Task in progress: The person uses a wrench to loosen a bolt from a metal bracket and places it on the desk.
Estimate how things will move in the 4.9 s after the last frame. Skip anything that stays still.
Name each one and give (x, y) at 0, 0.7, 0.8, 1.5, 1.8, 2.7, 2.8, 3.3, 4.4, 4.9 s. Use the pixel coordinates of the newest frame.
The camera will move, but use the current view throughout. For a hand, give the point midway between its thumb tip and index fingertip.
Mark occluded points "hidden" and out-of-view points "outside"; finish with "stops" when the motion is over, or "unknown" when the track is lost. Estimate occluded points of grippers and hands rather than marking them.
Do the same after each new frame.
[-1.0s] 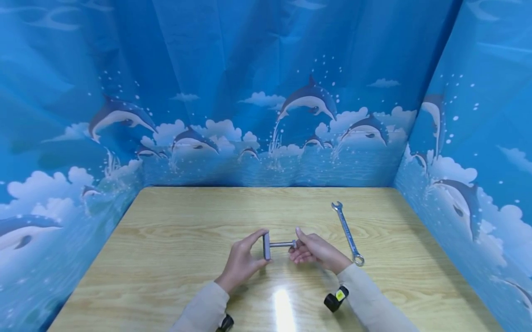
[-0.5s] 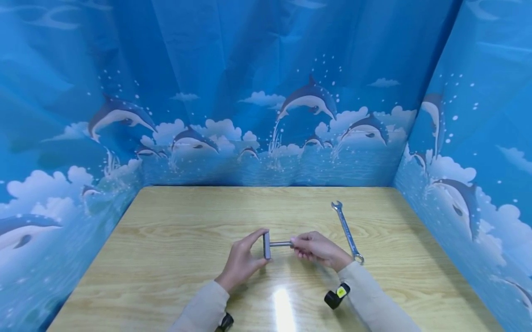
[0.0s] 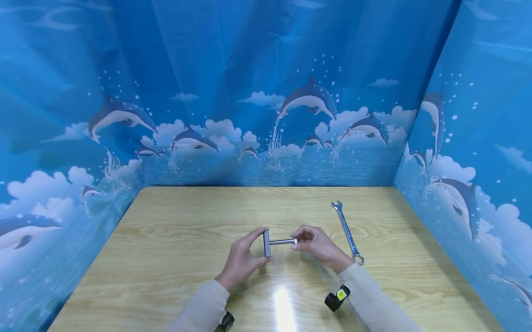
square metal bracket plate: (267, 243) (267, 244) (267, 244) (266, 245) (266, 245) (267, 243) (266, 243) (266, 245) (258, 239) (264, 229)
silver hex bolt: (283, 242) (284, 241) (283, 242) (283, 243) (283, 242) (284, 241) (284, 241) (284, 244) (306, 230) (307, 228)
left hand: (269, 244) (269, 244) (269, 244) (269, 245) (269, 245) (269, 244) (269, 244) (269, 245) (261, 238) (265, 227)
right hand: (291, 243) (288, 242) (288, 242) (290, 244) (289, 244) (288, 241) (289, 240) (290, 245) (311, 233) (310, 233)

